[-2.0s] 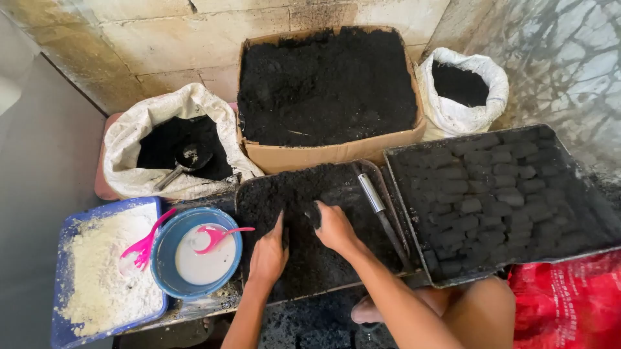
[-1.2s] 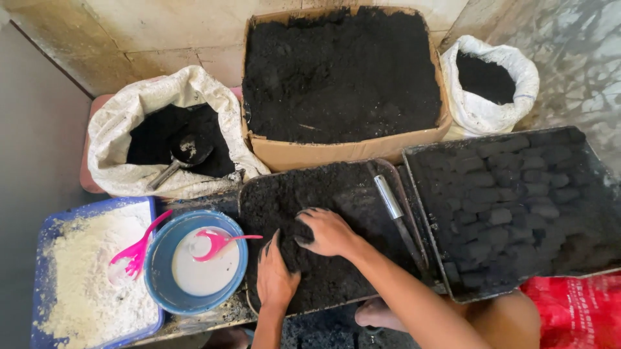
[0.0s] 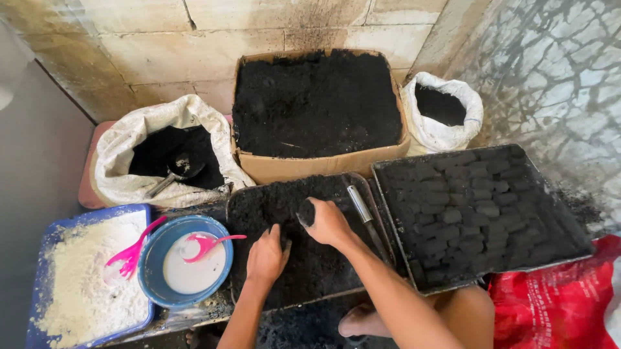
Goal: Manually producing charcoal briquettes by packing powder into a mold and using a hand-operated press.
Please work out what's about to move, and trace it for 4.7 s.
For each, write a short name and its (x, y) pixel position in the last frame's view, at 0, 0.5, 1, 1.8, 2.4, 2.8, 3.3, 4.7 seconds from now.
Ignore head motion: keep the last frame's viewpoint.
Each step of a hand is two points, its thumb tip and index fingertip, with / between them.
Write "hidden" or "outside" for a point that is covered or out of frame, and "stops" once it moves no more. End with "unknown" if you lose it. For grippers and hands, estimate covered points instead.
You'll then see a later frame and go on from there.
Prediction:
left hand: (289, 245)/(278, 230) (277, 228)/(280, 210) (275, 229)/(281, 207) (294, 247)/(277, 221) (287, 262)/(281, 231) (287, 255)/(281, 232) (282, 239)/(281, 216) (303, 266)/(273, 220)
right hand: (310, 220)/(310, 215) (320, 215)/(318, 205) (318, 213)/(315, 199) (307, 252)/(317, 213) (307, 264)/(298, 229) (306, 241)/(303, 216) (314, 213)/(311, 196) (292, 225)/(295, 199)

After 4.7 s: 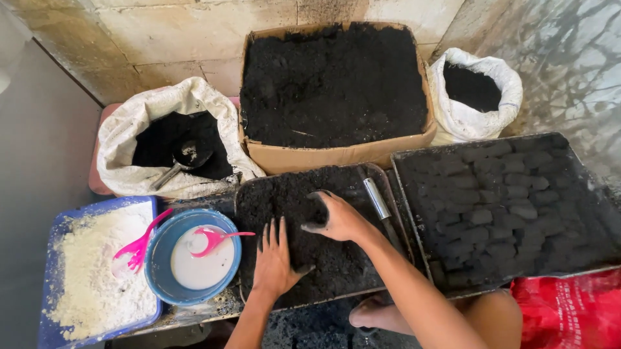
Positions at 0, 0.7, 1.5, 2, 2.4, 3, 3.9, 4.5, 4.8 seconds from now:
left hand: (314, 267)/(282, 218) (301, 263)/(273, 224) (292, 253)/(276, 231) stops
right hand: (302, 228)/(305, 197) (294, 230)/(290, 211) (312, 213)/(306, 209) (318, 215)/(321, 207) (314, 223)/(310, 217) (310, 250)/(299, 224) (315, 200)/(308, 193) (320, 197)/(318, 205) (318, 202)/(313, 202)

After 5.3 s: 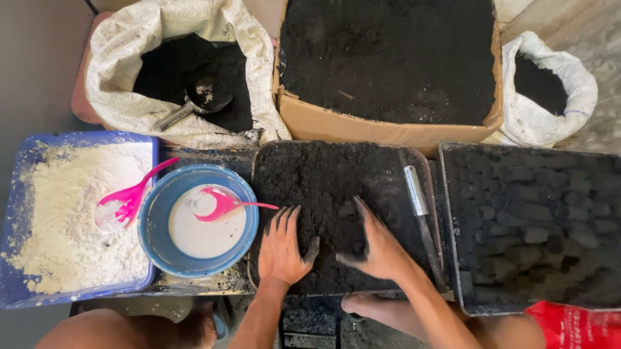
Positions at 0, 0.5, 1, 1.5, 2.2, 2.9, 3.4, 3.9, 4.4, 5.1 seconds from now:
damp black charcoal mixture: (325, 215) (319, 211) (331, 219) (337, 227) (349, 248) (345, 241) (343, 226) (335, 211) (323, 210) (359, 248)
left hand: (317, 238)/(300, 207) (322, 242)/(303, 215) (337, 256)/(313, 203) (303, 231)/(312, 212) (324, 204)/(335, 179) (326, 192)/(327, 176) (322, 213)/(323, 184) (361, 235)/(336, 182) (315, 238)/(322, 206) (340, 209)/(339, 176)
right hand: (338, 255)/(353, 202) (326, 239)/(330, 200) (341, 219)/(355, 188) (386, 189)/(394, 210) (398, 199)/(401, 182) (387, 188)/(386, 178) (372, 201)/(370, 197) (326, 248)/(354, 187) (331, 236)/(333, 202) (411, 207)/(414, 186)

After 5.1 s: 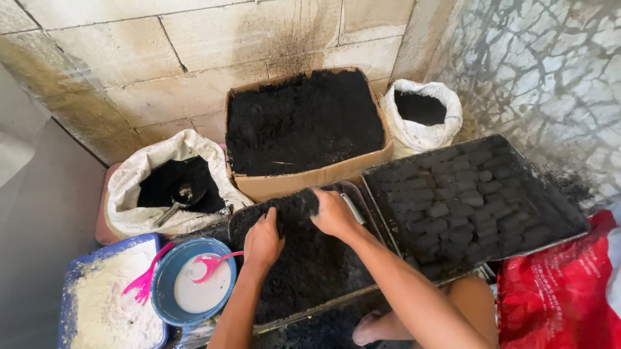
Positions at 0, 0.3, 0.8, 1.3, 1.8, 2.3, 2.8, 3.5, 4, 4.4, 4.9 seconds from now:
damp black charcoal mixture: (296, 257) (296, 260) (297, 260) (295, 257) (285, 249) (282, 250) (286, 248) (284, 245) (282, 243) (280, 246) (285, 243)
left hand: (281, 237)/(274, 215) (282, 223)/(265, 203) (275, 220)/(266, 204) (285, 231)/(279, 204) (282, 270)/(268, 249) (280, 274)/(269, 257) (282, 278)/(271, 259) (281, 280)/(270, 259) (280, 280)/(267, 264) stops
right hand: (313, 217)/(312, 204) (307, 210)/(312, 196) (311, 201)/(314, 192) (319, 204)/(317, 198) (298, 284)/(302, 225) (303, 264)/(296, 238) (306, 236)/(303, 209) (298, 272)/(289, 246) (286, 269)/(286, 238) (295, 239)/(291, 228) (287, 195)/(291, 195)

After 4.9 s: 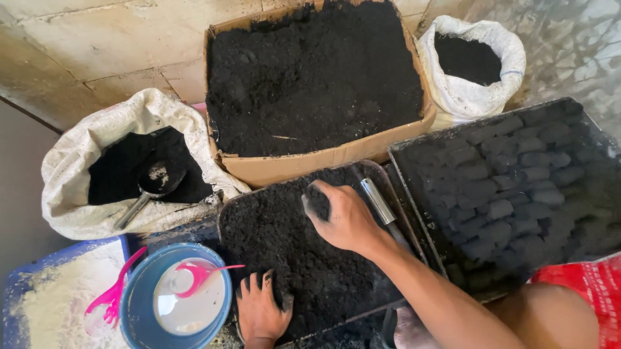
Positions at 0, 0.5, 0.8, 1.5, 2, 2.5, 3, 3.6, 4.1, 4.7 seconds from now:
damp black charcoal mixture: (296, 257) (296, 258) (293, 257) (302, 259) (305, 262) (299, 262) (304, 264) (302, 269) (299, 265) (300, 264)
left hand: (290, 294)/(271, 273) (290, 295)/(270, 274) (289, 295)/(270, 273) (292, 292)/(280, 261) (306, 306)/(278, 268) (284, 310)/(273, 272) (289, 307)/(265, 270) (283, 311)/(267, 276) (279, 309)/(271, 271) (278, 313)/(264, 277)
right hand: (302, 203)/(307, 202) (304, 204)/(309, 199) (297, 237)/(288, 208) (315, 302)/(330, 244) (324, 335)/(339, 257) (320, 297)/(335, 250) (327, 321)/(336, 255) (333, 336)/(337, 264) (331, 319)/(334, 262) (331, 305)/(337, 260)

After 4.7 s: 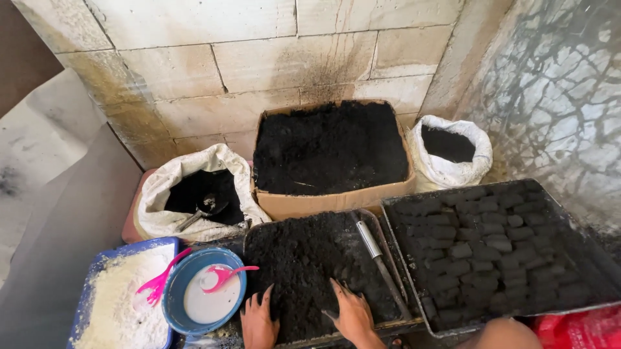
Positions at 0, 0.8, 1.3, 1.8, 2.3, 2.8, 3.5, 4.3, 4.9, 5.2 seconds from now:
left hand: (278, 319)/(272, 284) (277, 312)/(273, 281) (287, 317)/(273, 281) (282, 300)/(271, 284) (303, 280)/(301, 254) (292, 266)/(292, 237) (298, 253)/(289, 230) (294, 300)/(279, 269) (282, 303)/(282, 270) (284, 291)/(281, 269)
right hand: (321, 311)/(330, 277) (325, 309)/(334, 278) (324, 308)/(334, 279) (324, 308)/(333, 279) (323, 306)/(334, 278) (324, 308)/(335, 279) (322, 306)/(334, 278) (326, 309)/(332, 280) (289, 291)/(294, 252) (309, 285)/(307, 259)

